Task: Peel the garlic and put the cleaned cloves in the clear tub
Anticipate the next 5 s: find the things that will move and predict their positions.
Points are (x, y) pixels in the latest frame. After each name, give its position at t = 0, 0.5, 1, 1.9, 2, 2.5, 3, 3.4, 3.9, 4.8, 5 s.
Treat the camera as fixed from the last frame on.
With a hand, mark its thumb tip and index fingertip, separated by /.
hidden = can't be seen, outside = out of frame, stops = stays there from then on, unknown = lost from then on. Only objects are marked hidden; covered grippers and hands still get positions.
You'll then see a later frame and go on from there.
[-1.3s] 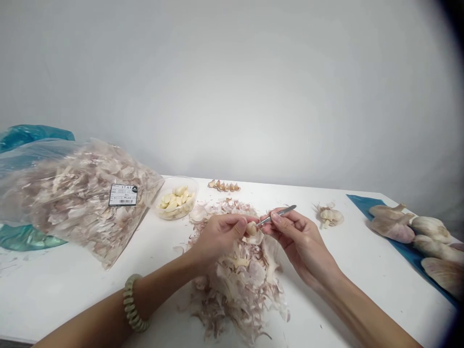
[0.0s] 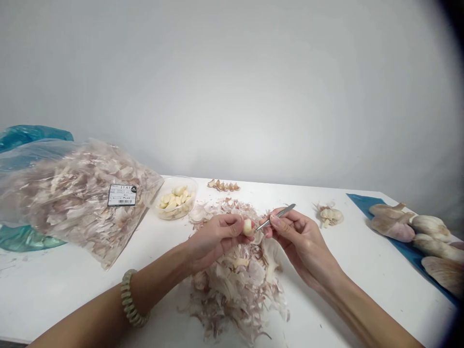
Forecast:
metal tweezers: (276, 217) (276, 217) (276, 217) (272, 224) (273, 220) (276, 211) (277, 210) (279, 209) (273, 213) stops
pale yellow garlic clove: (247, 226) (248, 226) (247, 225) (239, 214) (239, 213) (238, 215) (238, 215) (233, 210) (237, 210) stops
left hand: (251, 221)/(254, 233) (249, 220)/(258, 230) (250, 219)/(256, 229) (233, 202)/(247, 216) (232, 201)/(247, 216) (234, 204)/(253, 219) (234, 204)/(242, 220) (234, 204)/(238, 210) (234, 202)/(244, 213) (235, 204)/(241, 215) (238, 206)/(243, 216)
right hand: (271, 216)/(270, 220) (271, 216)/(268, 215) (269, 219)/(268, 219) (264, 229)/(263, 225) (266, 223)/(264, 222) (273, 208)/(270, 212) (274, 206)/(273, 211) (274, 207)/(273, 206) (270, 214)/(265, 209) stops

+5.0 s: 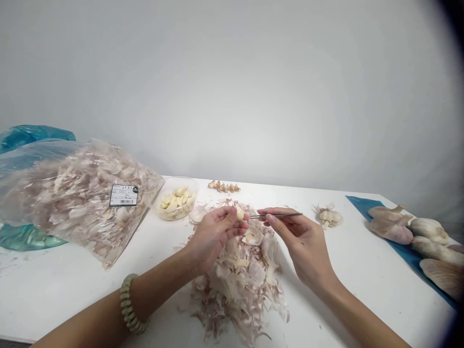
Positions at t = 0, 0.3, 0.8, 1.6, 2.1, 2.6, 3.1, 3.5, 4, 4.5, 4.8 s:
metal tweezers: (276, 215) (276, 215) (277, 214) (282, 215) (281, 212) (281, 212) (283, 210) (284, 213) (282, 218) (283, 218) (282, 227)
left hand: (239, 207)/(244, 217) (239, 207)/(246, 215) (242, 210)/(251, 221) (250, 221)/(242, 213) (245, 213)/(251, 222) (245, 213)/(251, 220) (242, 209)/(250, 210) (246, 215)/(248, 211) (243, 210)/(251, 211) (248, 217)/(245, 211) (249, 218)/(244, 211)
right hand: (269, 217)/(264, 213) (270, 217)/(264, 213) (272, 217)/(267, 212) (276, 217)/(271, 210) (275, 213)/(271, 209) (277, 212)/(273, 208) (278, 209)/(274, 206) (278, 214)/(274, 209) (274, 220)/(271, 213) (275, 222)/(271, 213) (274, 228)/(270, 218)

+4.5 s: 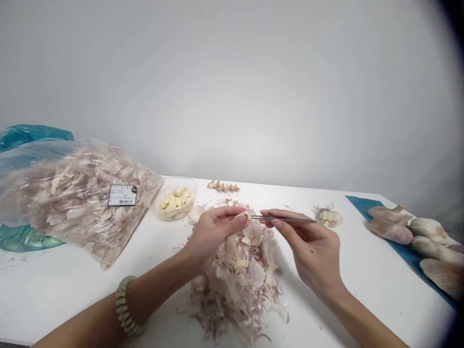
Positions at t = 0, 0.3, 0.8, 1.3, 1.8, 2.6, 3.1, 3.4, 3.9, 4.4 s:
metal tweezers: (283, 218) (282, 227) (279, 235) (280, 236) (276, 228) (278, 240) (283, 253) (282, 255) (281, 254) (281, 247)
left hand: (248, 217)/(245, 211) (249, 219)/(244, 211) (250, 221)/(244, 215) (249, 219)/(247, 219) (247, 217)/(246, 211) (250, 223)/(248, 219) (247, 222)/(249, 217) (243, 217)/(245, 212) (241, 211)/(245, 213) (242, 210)/(244, 214)
right hand: (275, 222)/(271, 213) (273, 229)/(269, 218) (272, 235)/(264, 225) (275, 236)/(264, 227) (273, 231)/(264, 221) (273, 236)/(256, 236) (272, 242)/(256, 241) (272, 246)/(255, 245) (269, 245)/(254, 243) (278, 239)/(259, 240)

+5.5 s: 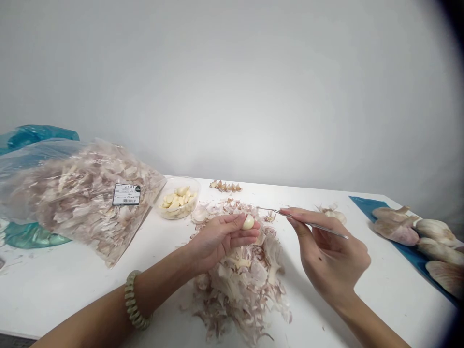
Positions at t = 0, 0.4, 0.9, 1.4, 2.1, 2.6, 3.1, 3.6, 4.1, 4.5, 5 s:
metal tweezers: (303, 221) (308, 219) (313, 216) (288, 218) (288, 222) (288, 223) (288, 225) (289, 228) (287, 234) (287, 239) (289, 221)
pale yellow garlic clove: (248, 221) (251, 223) (252, 224) (249, 219) (251, 222) (251, 222) (252, 223) (250, 221) (249, 219) (247, 215) (245, 212)
left hand: (248, 215)/(255, 223) (251, 218)/(260, 224) (254, 223)/(260, 221) (249, 219)/(254, 214) (253, 221)/(255, 215) (254, 222)/(256, 216) (255, 221)/(257, 217) (251, 220)/(254, 215) (249, 218)/(253, 216) (248, 214)/(253, 216) (240, 208)/(248, 216)
right hand: (291, 223)/(293, 217) (294, 219)/(297, 213) (297, 216)/(301, 209) (274, 221)/(269, 213) (275, 226)/(272, 218) (274, 227)/(270, 220) (274, 228)/(270, 223) (276, 230)/(271, 226) (276, 235)/(267, 232) (275, 239)/(266, 237) (277, 226)/(275, 221)

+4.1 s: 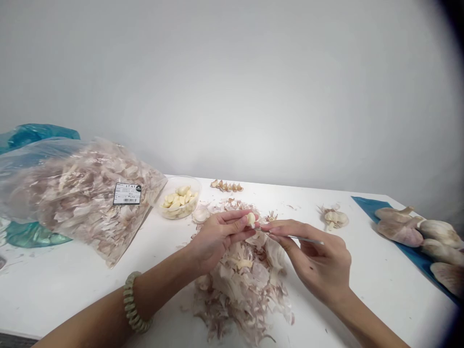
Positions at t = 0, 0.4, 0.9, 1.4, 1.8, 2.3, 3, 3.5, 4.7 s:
metal tweezers: (290, 235) (290, 239) (292, 222) (280, 221) (280, 213) (276, 217) (280, 213) (269, 227) (277, 220)
pale yellow garlic clove: (251, 219) (249, 215) (246, 212) (243, 209) (245, 210) (247, 211) (239, 209) (246, 215) (176, 179)
left hand: (251, 218)/(255, 216) (250, 214)/(255, 216) (242, 208)/(250, 216) (237, 206)/(248, 213) (240, 207)/(247, 212) (243, 209)/(249, 212) (245, 211)/(241, 203) (250, 217)/(249, 204) (181, 176)/(180, 176)
right hand: (278, 236)/(269, 233) (278, 239)/(269, 237) (280, 227)/(278, 222) (267, 220)/(265, 219) (274, 212)/(273, 212) (265, 219)/(264, 222) (271, 214)/(269, 221) (263, 220)/(260, 231) (269, 212)/(271, 228)

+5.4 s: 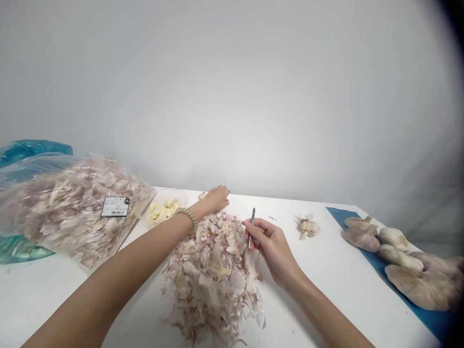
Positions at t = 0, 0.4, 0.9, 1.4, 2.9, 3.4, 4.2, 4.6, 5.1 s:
metal tweezers: (252, 227) (252, 228) (251, 229) (248, 230) (240, 237) stops
garlic clove with brownish skin: (226, 198) (227, 197) (233, 196) (224, 224) (227, 231) stops
left hand: (234, 202)/(232, 196) (232, 202)/(230, 197) (237, 201)/(235, 193) (228, 225)/(228, 220) (228, 233)/(232, 233) (230, 235)/(231, 234) (229, 231)/(236, 227) (227, 231)/(230, 223) (229, 234)/(228, 224)
right hand: (247, 220)/(246, 232) (245, 221)/(246, 232) (245, 221)/(245, 232) (244, 222)/(241, 233) (230, 239)/(232, 234) (228, 240)/(233, 240) (230, 239)/(231, 238) (230, 238)/(229, 236) (230, 239)/(231, 239)

